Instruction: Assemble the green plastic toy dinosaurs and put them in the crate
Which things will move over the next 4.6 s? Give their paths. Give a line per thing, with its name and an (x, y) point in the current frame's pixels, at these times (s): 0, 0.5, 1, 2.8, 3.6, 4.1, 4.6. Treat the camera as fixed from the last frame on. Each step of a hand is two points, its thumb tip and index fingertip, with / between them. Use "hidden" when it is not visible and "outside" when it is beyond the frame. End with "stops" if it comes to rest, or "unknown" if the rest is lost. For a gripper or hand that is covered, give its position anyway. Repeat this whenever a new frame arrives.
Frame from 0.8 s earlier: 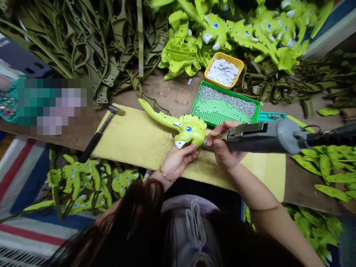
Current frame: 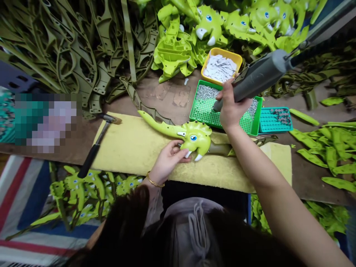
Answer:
grey electric screwdriver: (257, 78) (278, 112) (262, 114) (240, 139) (245, 70) (236, 107) (238, 106)
left hand: (191, 150)/(184, 144) (198, 150)/(189, 145) (197, 150)/(189, 145) (198, 156)/(189, 145) stops
right hand: (226, 85)/(229, 82) (250, 112)/(260, 92) (220, 120)/(229, 107) (199, 145)/(210, 118) (212, 80)/(219, 76) (189, 127)/(195, 106) (197, 110)/(208, 87)

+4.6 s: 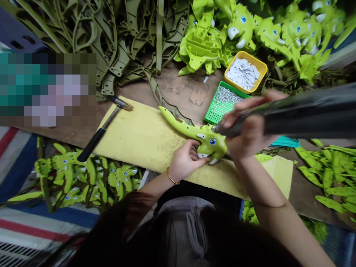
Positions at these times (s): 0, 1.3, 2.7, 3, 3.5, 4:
grey electric screwdriver: (292, 117) hidden (261, 81) (255, 84) (271, 85) (259, 113)
left hand: (209, 158)/(200, 146) (208, 156)/(205, 148) (174, 108)/(166, 102) (185, 114)/(178, 111) (191, 118)/(183, 117) (196, 123)/(186, 121)

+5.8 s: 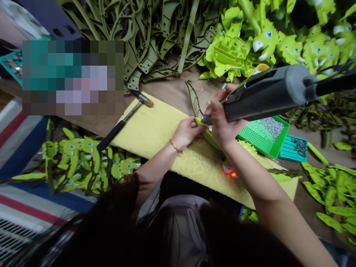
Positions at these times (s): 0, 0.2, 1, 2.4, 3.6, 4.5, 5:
green toy dinosaur bow: (227, 154) (228, 156) (241, 157) (235, 156) (118, 156) (130, 145) (96, 164)
left hand: (212, 127)/(201, 124) (213, 128)/(202, 125) (229, 162)/(225, 155) (225, 158)/(221, 150) (118, 184)/(120, 175) (145, 170)/(130, 141) (107, 191)/(75, 176)

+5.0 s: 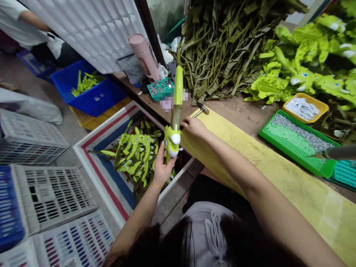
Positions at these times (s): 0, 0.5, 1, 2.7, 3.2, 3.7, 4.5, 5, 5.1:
green toy dinosaur bow: (173, 138) (175, 155) (180, 158) (190, 155) (143, 150) (151, 155) hidden hidden hidden
black-handled hammer: (193, 118) (229, 127) (235, 137) (248, 149) (243, 154) (238, 158) (202, 124) stops
left hand: (174, 157)/(161, 142) (170, 171)/(167, 156) (171, 170)/(176, 158) (185, 168)/(184, 163) (149, 164)/(136, 160) (159, 158)/(152, 157) unknown
right hand: (183, 123)/(184, 123) (231, 138)/(234, 127) (240, 147)/(238, 137) (257, 178)/(260, 158) unknown

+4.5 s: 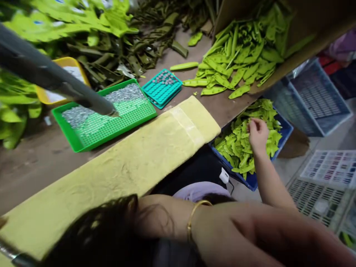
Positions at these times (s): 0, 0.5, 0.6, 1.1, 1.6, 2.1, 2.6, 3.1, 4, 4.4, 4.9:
green dinosaur half shell: hidden hidden hidden (226, 116) (160, 126) (154, 126) (153, 125) (155, 125) (147, 149) (150, 150) (147, 146)
olive curved plastic arm: hidden hidden hidden hidden hidden hidden hidden hidden hidden outside (55, 179)
right hand: (249, 126)/(247, 122) (234, 150)/(238, 145) (234, 150)/(238, 145) (228, 138)/(232, 124) (163, 83)/(162, 83) (156, 99)/(155, 95) (153, 103)/(154, 104) (162, 111)/(159, 107) (154, 147)/(158, 141) (156, 146)/(160, 142) (156, 144)/(157, 142)

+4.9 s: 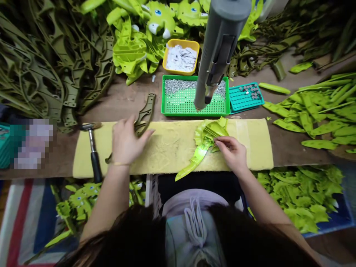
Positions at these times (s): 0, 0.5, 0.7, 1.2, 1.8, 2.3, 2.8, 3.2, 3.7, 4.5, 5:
green dinosaur half shell: (207, 139) (209, 138) (212, 133) (215, 133) (213, 131) (216, 131) (210, 134) (209, 132) (207, 132) (212, 131) (211, 130)
olive curved plastic arm: (142, 121) (190, 158) (148, 163) (162, 151) (166, 157) (166, 154) (166, 154) (164, 140) (167, 137) (172, 138) (169, 139)
left hand: (149, 129)/(136, 118) (191, 162)/(183, 147) (187, 159)/(185, 146) (197, 143)/(193, 129) (199, 149)/(196, 136) (198, 148)/(196, 135) (200, 147)/(200, 135) (194, 143)/(196, 134) (164, 135)/(161, 140) (214, 149)/(215, 145) (207, 142)/(209, 141)
right hand: (217, 143)/(216, 141) (217, 146)/(218, 141) (217, 150)/(218, 147) (215, 146)/(215, 142) (213, 149)/(211, 148) (214, 156)/(211, 146) (210, 135)/(205, 130) (209, 135)/(204, 130) (211, 134)/(206, 128) (219, 141)/(209, 133) (212, 143)/(209, 139)

